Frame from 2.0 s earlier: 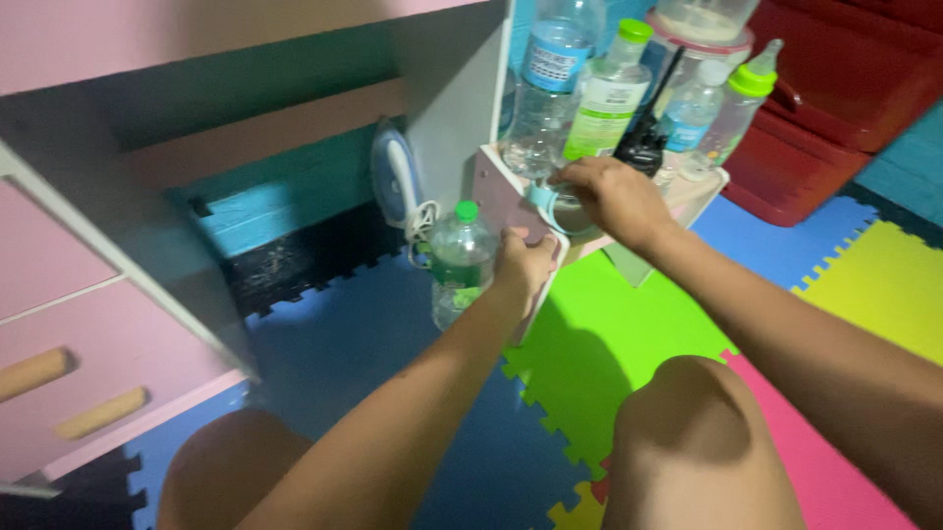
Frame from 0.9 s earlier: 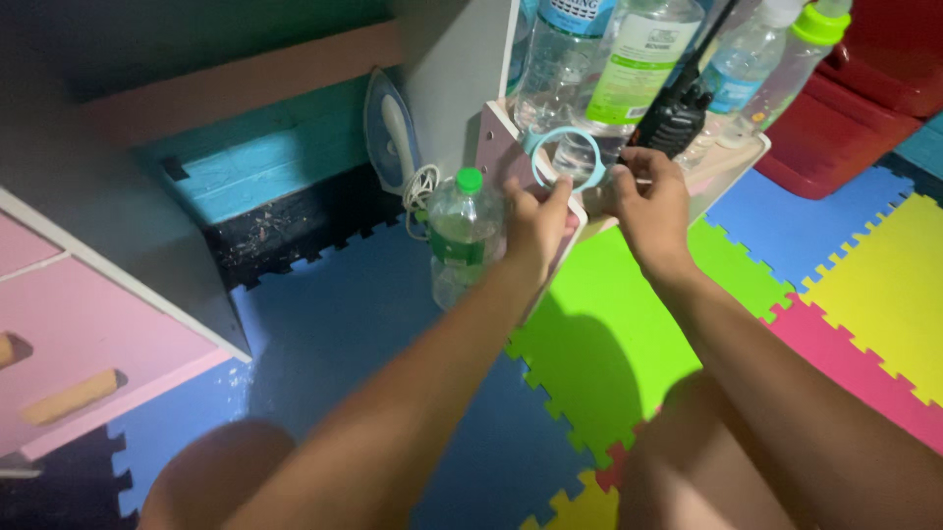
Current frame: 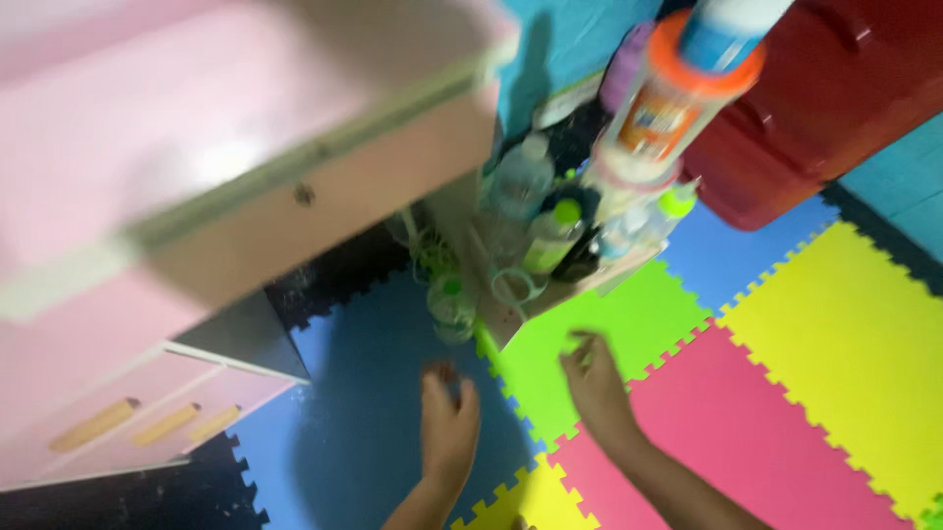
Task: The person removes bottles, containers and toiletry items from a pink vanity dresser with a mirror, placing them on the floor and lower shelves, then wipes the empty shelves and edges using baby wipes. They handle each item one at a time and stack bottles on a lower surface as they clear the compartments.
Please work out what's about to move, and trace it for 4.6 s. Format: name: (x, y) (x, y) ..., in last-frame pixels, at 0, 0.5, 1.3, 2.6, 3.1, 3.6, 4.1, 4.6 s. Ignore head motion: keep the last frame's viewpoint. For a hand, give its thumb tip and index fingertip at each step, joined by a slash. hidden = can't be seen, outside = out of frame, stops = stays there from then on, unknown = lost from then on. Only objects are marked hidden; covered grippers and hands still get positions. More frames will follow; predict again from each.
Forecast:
yellow and white lotion tube: hidden outside outside outside outside outside outside (329, 27)
small blue-capped bottle: hidden hidden outside outside outside outside outside (317, 17)
dark green bottle with white cap: hidden outside outside outside outside outside (174, 173) (356, 122)
small translucent plastic cap: hidden outside hidden hidden hidden hidden (28, 41) (441, 83)
left hand: (467, 380)/(453, 368) (402, 362)/(386, 342) outside outside outside outside outside (360, 108)/(344, 33)
right hand: (562, 355)/(574, 336) (530, 316)/(525, 298) outside outside outside outside (109, 107)/(145, 45) (452, 132)/(480, 78)

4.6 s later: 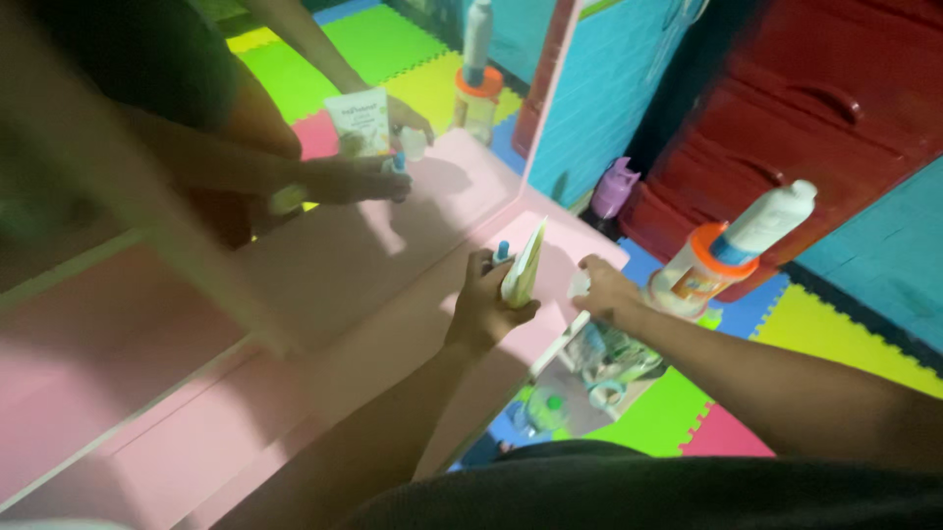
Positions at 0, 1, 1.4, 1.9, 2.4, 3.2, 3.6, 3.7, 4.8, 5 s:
yellow and white lotion tube: (523, 268) (553, 236) (553, 224) stops
small blue-capped bottle: (501, 255) (525, 231) (525, 224) stops
dark green bottle with white cap: (542, 319) (634, 240) (561, 217) hidden hidden (527, 225) stops
small translucent plastic cap: (581, 284) (576, 243) stops
brown box with yellow top: outside outside outside outside outside outside outside outside (193, 383) (324, 351)
green mug holding brushes: outside outside outside outside outside outside outside outside (330, 318) (419, 316)
left hand: (537, 308)/(519, 263) (571, 279)/(540, 233) (566, 265)/(537, 224) (522, 248)/(490, 218) (131, 363)/(50, 380) outside outside outside (305, 355)/(228, 321) (377, 355)/(334, 317)
right hand: (569, 300)/(577, 260) (633, 184)/(635, 175) (565, 184)/(553, 174) (554, 204)/(543, 173) (321, 144)/(301, 148) outside outside outside (352, 348)/(386, 264) (426, 338)/(454, 270)

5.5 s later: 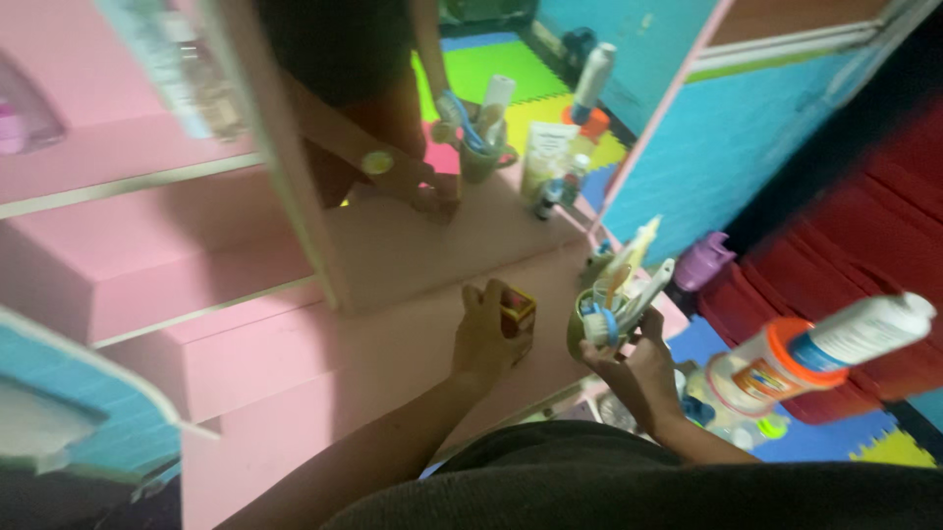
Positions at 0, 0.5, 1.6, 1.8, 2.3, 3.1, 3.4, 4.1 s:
brown box with yellow top: (516, 317) (577, 296) (572, 288) stops
green mug holding brushes: (600, 327) (635, 319) (609, 307) stops
white bottle with orange cap: outside outside outside outside outside outside outside (535, 283)
clear bottle with pink cap and label: (18, 115) (18, 115) (18, 115) (18, 115) outside (48, 77) (276, 131) (554, 328)
left hand: (528, 337)/(508, 298) (582, 312)/(564, 288) (299, 257)/(288, 241) (148, 191)/(120, 160) outside outside (161, 56)/(97, 22) (530, 291)/(518, 287)
right hand: (584, 348)/(631, 311) (618, 341)/(662, 307) (531, 242)/(566, 217) (406, 184)/(427, 153) outside outside (197, 35)/outside (559, 302)/(578, 289)

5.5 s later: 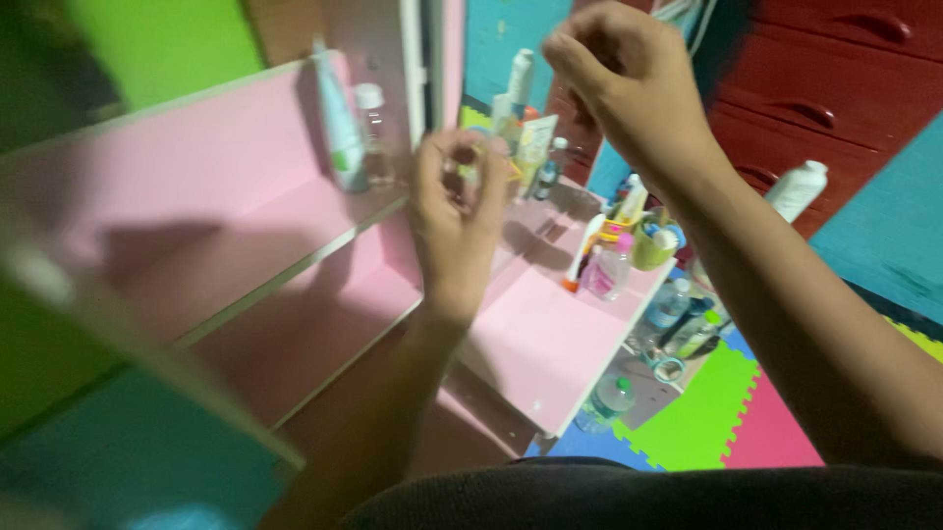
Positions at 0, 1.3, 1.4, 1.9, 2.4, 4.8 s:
pale blue-green tube: (337, 121) (351, 116) (367, 115) (571, 272) (588, 296) (585, 285)
small clear bottle with white cap: (376, 137) (381, 134) (400, 127) (599, 255) (612, 295) (603, 296)
left hand: (492, 160)/(474, 148) (377, 160)/(330, 115) (400, 169)/(352, 126) (583, 305)/(571, 211) (588, 316)/(587, 292) unknown
right hand: (550, 47)/(550, 58) (383, 104)/(365, 70) (405, 102)/(391, 71) (594, 246)/(592, 227) (619, 289)/(618, 277) unknown

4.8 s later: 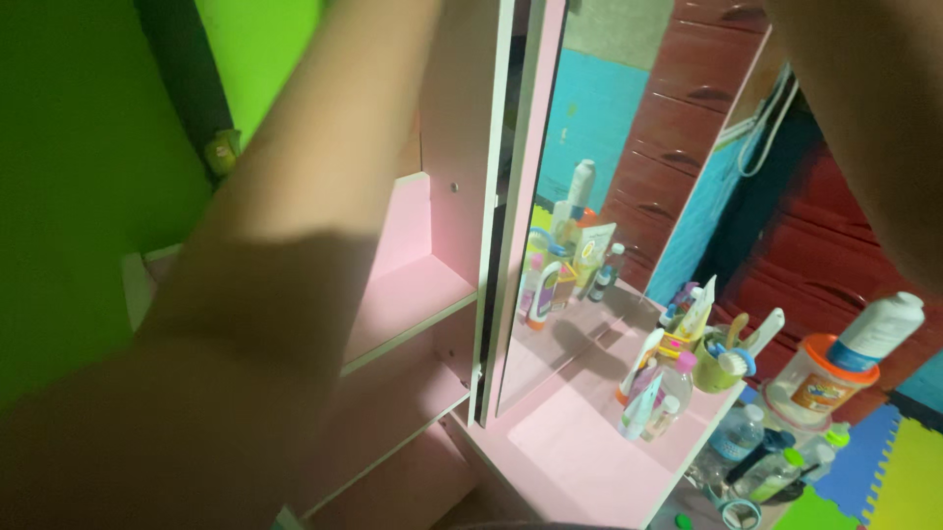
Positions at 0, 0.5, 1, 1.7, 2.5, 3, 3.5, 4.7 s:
red cup of small items: hidden hidden (537, 433) (546, 450) (543, 415) (567, 394) stops
blue and green stacked container: hidden hidden (739, 256) (611, 439) stops
clear cotton swab jar: hidden hidden hidden hidden hidden hidden outside (734, 93)

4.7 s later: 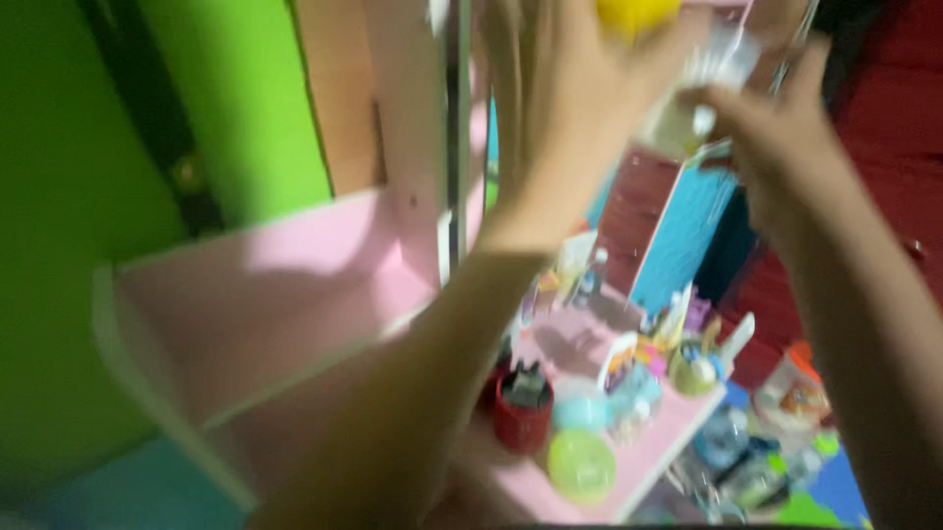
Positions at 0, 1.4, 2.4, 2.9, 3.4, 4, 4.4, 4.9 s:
small yellow-lidded jar: (637, 13) (503, 461) hidden hidden (506, 466) (506, 466) hidden hidden
clear cotton swab jar: (695, 100) (545, 487) (545, 487) (545, 487) (545, 487) (545, 487) hidden hidden
pack of baby wipes: hidden hidden outside outside (761, 146) (536, 433) (575, 469) (572, 467)
translucent yellow bowl with blue scoop: hidden hidden outside outside (764, 176) (712, 455) (698, 435) (704, 437)
left hand: (683, 46)/outside (521, 462)/(500, 428) outside outside (617, 102)/(584, 87) (475, 406)/(458, 406) (512, 455)/(500, 449) (514, 458)/(501, 453)
right hand: (676, 102)/(745, 51) (560, 476)/(590, 416) outside outside (850, 175)/(853, 151) (734, 501)/(745, 492) (696, 471)/(709, 464) (719, 473)/(731, 459)

